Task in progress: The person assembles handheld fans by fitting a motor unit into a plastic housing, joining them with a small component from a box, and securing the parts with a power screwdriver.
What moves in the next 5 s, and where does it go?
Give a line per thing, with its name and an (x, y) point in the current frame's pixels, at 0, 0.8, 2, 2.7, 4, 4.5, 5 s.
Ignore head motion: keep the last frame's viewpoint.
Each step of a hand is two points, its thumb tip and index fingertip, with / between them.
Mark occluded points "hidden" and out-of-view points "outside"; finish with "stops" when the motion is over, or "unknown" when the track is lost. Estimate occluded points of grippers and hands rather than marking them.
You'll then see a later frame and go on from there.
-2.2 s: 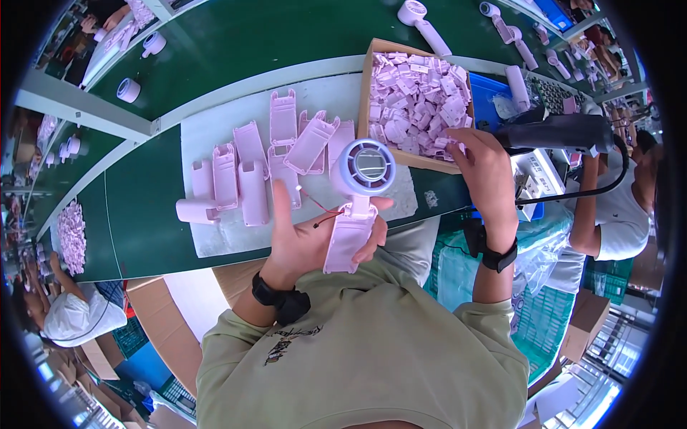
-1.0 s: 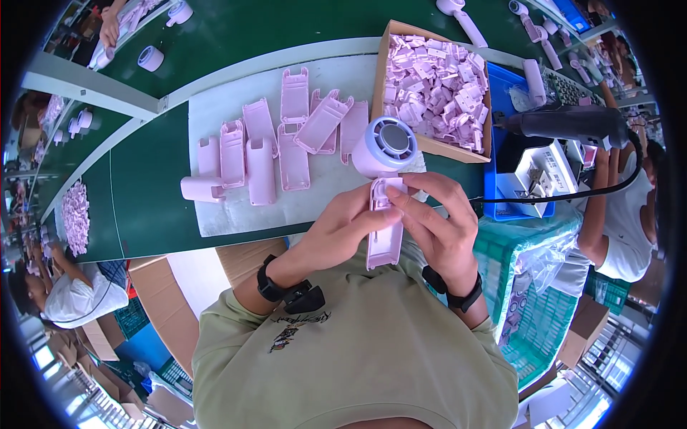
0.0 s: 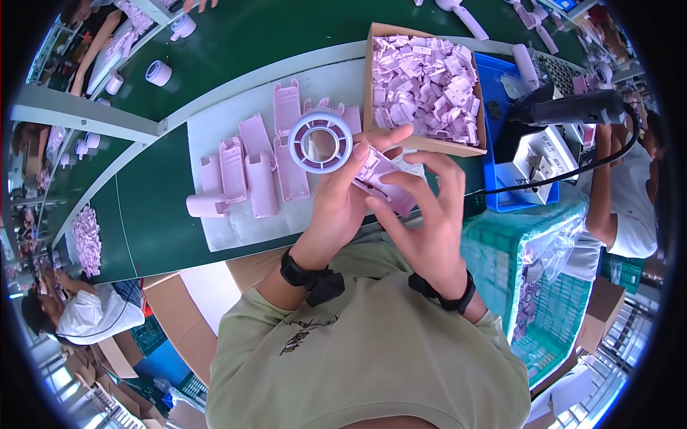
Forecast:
pink fan motor head: (321, 143) (396, 147) (440, 166) (440, 164) (270, 43) (153, 57) (153, 57)
pink handle housing: (386, 182) (396, 228) (421, 237) (419, 239) (241, 112) (149, 79) (149, 79)
small pink joint piece: (370, 169) (368, 207) (424, 215) hidden hidden hidden hidden
black power screwdriver: (572, 110) (606, 200) (555, 251) (552, 258) (592, 244) (585, 215) (555, 111)
pink fan motor head: (158, 73) (158, 73) (158, 73) (158, 73) (158, 73) (234, 27) (208, 228)
left hand: (364, 146)/(390, 140) (372, 183)/(394, 193) (440, 195)/(445, 214) (443, 193)/(449, 213) (283, 79)/(285, 87) (241, 27)/(217, 20) (379, 174)/(377, 140)
right hand: (389, 195)/(405, 167) (584, 152)/(594, 151) (544, 235)/(569, 218) (559, 252)/(585, 242) (593, 235)/(605, 221) (549, 190)/(560, 178) (530, 187)/(572, 186)

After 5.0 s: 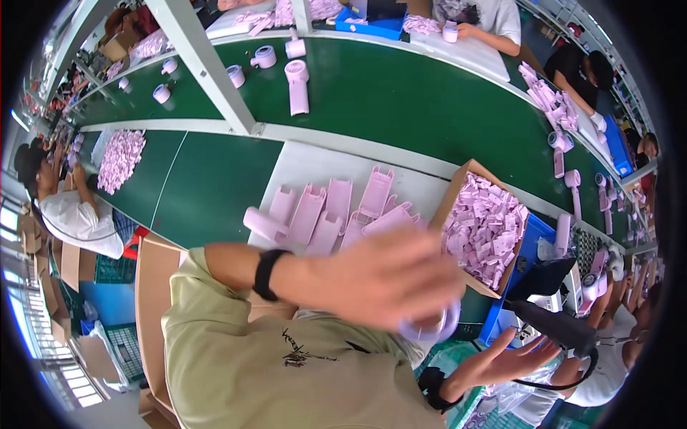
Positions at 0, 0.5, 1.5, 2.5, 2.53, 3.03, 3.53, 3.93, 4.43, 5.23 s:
black power screwdriver: (553, 325) (553, 325) (553, 325) (553, 325) (553, 325) (553, 325) (553, 325) (580, 292) (568, 366) (556, 393)
pink fan motor head: (429, 316) (409, 324) (432, 286) (389, 247) (393, 248) (404, 255) (404, 292) (419, 271) (446, 304) (462, 309)
pink handle housing: (265, 225) (265, 225) (370, 313) (376, 301) (379, 300) (383, 313) (398, 319) (378, 319) (388, 334) (411, 342)
small pink joint piece: hidden hidden hidden (456, 261) (435, 267) (390, 283) (385, 289) (381, 293) (395, 317) (418, 322)
left hand: (432, 288)/(449, 269) (367, 312)/(403, 300) (381, 300)/(398, 313) (376, 277)/(411, 269) (381, 282)/(413, 271) (393, 296)/(414, 282) (392, 311)/(416, 289) (372, 276)/(393, 277) (401, 303)/(405, 319) (425, 314)/(428, 327)
right hand: (520, 333)/(550, 341) (404, 355)/(431, 300) (420, 317)/(440, 259) (452, 272)/(460, 255) (441, 282)/(448, 265) (395, 308)/(396, 299) (365, 322)/(364, 311) (569, 275)/(587, 292) (572, 338)/(574, 340) (571, 373)/(574, 370)

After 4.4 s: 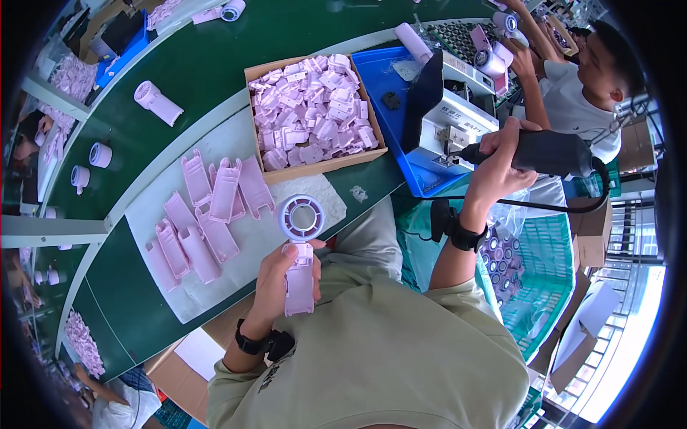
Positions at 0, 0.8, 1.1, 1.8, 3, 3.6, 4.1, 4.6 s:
black power screwdriver: (535, 151) (545, 194) (468, 245) (408, 262) (522, 175) (379, 89) stops
pink fan motor head: (302, 219) (317, 212) (326, 194) (307, 196) (128, 92) stops
pink handle housing: (299, 283) (318, 275) (335, 258) (324, 260) (128, 125) stops
small pink joint piece: (303, 257) (326, 243) (351, 223) (342, 225) hidden hidden hidden hidden
pink fan motor head: (100, 156) (100, 156) (100, 156) (100, 156) (143, 110) (323, 236) (314, 250) (323, 222)
pink handle housing: (173, 249) (173, 249) (173, 249) (173, 249) (173, 249) (173, 249) (173, 249) (169, 232)
left hand: (289, 244)/(320, 248) (319, 232)/(344, 237) (341, 207)/(367, 214) (328, 207)/(356, 214) (140, 106)/(132, 98) (296, 261)/(289, 240) (238, 299)/(242, 272) (182, 232)/(154, 223)
right hand: (510, 120)/(516, 120) (546, 157)/(547, 151) (518, 229)/(528, 196) (468, 232)/(454, 221) (467, 163)/(478, 146) (308, 290)/(328, 200) (311, 286)/(285, 236) (323, 261)/(313, 198)

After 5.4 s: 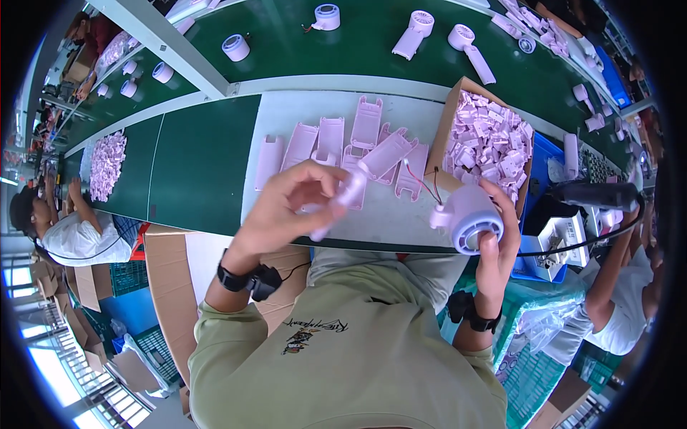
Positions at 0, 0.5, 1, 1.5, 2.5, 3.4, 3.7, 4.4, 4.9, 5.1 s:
black power screwdriver: (596, 195) (596, 195) (596, 195) (596, 195) (596, 195) (596, 195) (601, 212) (593, 308) (559, 299) (556, 293)
pink fan motor head: (472, 220) (370, 221) (375, 201) (397, 170) (411, 162) (419, 214) (458, 189) (478, 226) (481, 216) (480, 216)
pink handle housing: (340, 202) (365, 245) (361, 248) (363, 237) (398, 236) (424, 246) (400, 256) (426, 273) (444, 270) (446, 271)
small pink joint piece: hidden hidden hidden (467, 155) (405, 204) (398, 217) (395, 221) (428, 252) (448, 248) (448, 249)
left hand: (338, 209)/(332, 192) (400, 236)/(414, 243) (391, 236)/(407, 235) (341, 198)/(399, 196) (405, 226)/(427, 201) (400, 233)/(419, 204) (389, 202)/(414, 210) (433, 238)/(440, 259) (451, 228)/(460, 249) (451, 230)/(460, 250)
right hand: (476, 234)/(487, 188) (426, 201)/(419, 178) (406, 195)/(397, 173) (468, 158)/(470, 143) (419, 220)/(418, 199) (435, 230)/(453, 197) (572, 192)/(586, 196) (587, 280)/(592, 279) (545, 287)/(570, 286) (534, 276)/(558, 278)

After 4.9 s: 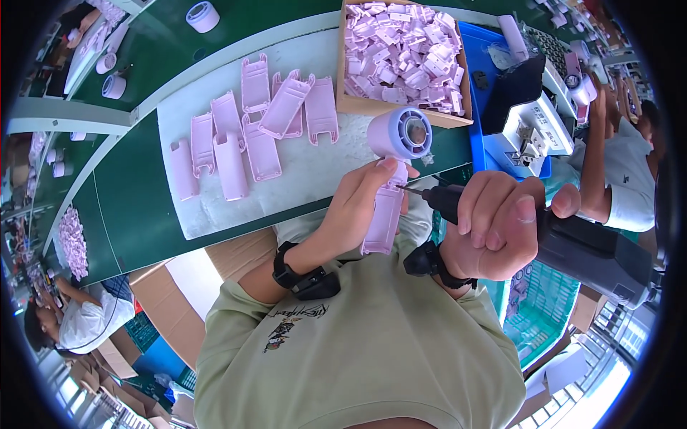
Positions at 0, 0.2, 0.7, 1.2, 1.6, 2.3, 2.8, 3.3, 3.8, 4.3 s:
black power screwdriver: (553, 236) (544, 231) (546, 222) (597, 225) (578, 156) (570, 95) stops
pink fan motor head: (400, 134) (400, 135) (400, 128) (185, 2) outside stops
pink handle housing: (383, 217) (385, 218) (378, 215) hidden hidden (187, 12) stops
pink fan motor head: (202, 16) (202, 16) (202, 16) (202, 16) outside (339, 198) (344, 167) (346, 161) (336, 189) (245, 141)
pink handle housing: (184, 169) (184, 169) (184, 169) (184, 169) (184, 169) (184, 169) (180, 155) (257, 207) (298, 231) (264, 224)
left hand: (387, 159)/(412, 178) (388, 161)/(411, 180) (387, 151)/(404, 169) (193, 14)/(172, 23) (257, 5)/outside (264, 217)/(268, 181) (188, 166)/(172, 138) (241, 220)/(288, 174) (323, 224)/(337, 224) (224, 185)/(298, 152)
right hand: (527, 208)/(566, 197) (506, 195)/(545, 190) (554, 215)/(582, 203) (572, 189)/(586, 175) (526, 136)/(549, 123) (356, 223)/(354, 157) (361, 189)/(365, 128) (364, 146)/(352, 111) (339, 179)/(319, 150) (387, 72)/(374, 55)

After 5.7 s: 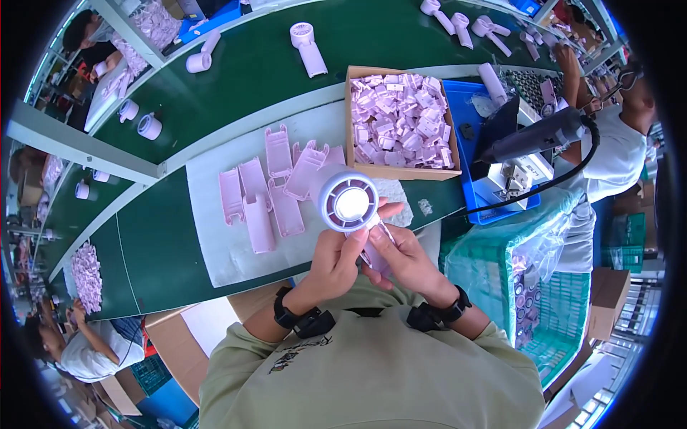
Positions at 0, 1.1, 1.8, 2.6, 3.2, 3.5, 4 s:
black power screwdriver: (534, 138) (569, 189) (588, 228) (535, 253) (534, 250) (526, 253) (561, 250)
pink fan motor head: (347, 199) (307, 199) (391, 194) (419, 191) (417, 192) (419, 196) (367, 127)
pink handle housing: (375, 250) (323, 266) (382, 261) (406, 260) (404, 262) (403, 268) (342, 205)
small pink joint piece: hidden (316, 239) (383, 238) (414, 234) (414, 235) (413, 240) hidden
left hand: (356, 220)/(379, 203) (309, 225)/(336, 233) (389, 220)/(403, 237) (421, 214)/(434, 234) (421, 216)/(433, 234) (420, 218)/(431, 239) (368, 151)/(374, 171)
right hand: (370, 235)/(357, 251) (566, 158)/(571, 150) (582, 195)/(584, 193) (566, 245)/(556, 227) (546, 243)/(538, 223) (547, 248)/(539, 230) (597, 258)/(595, 228)

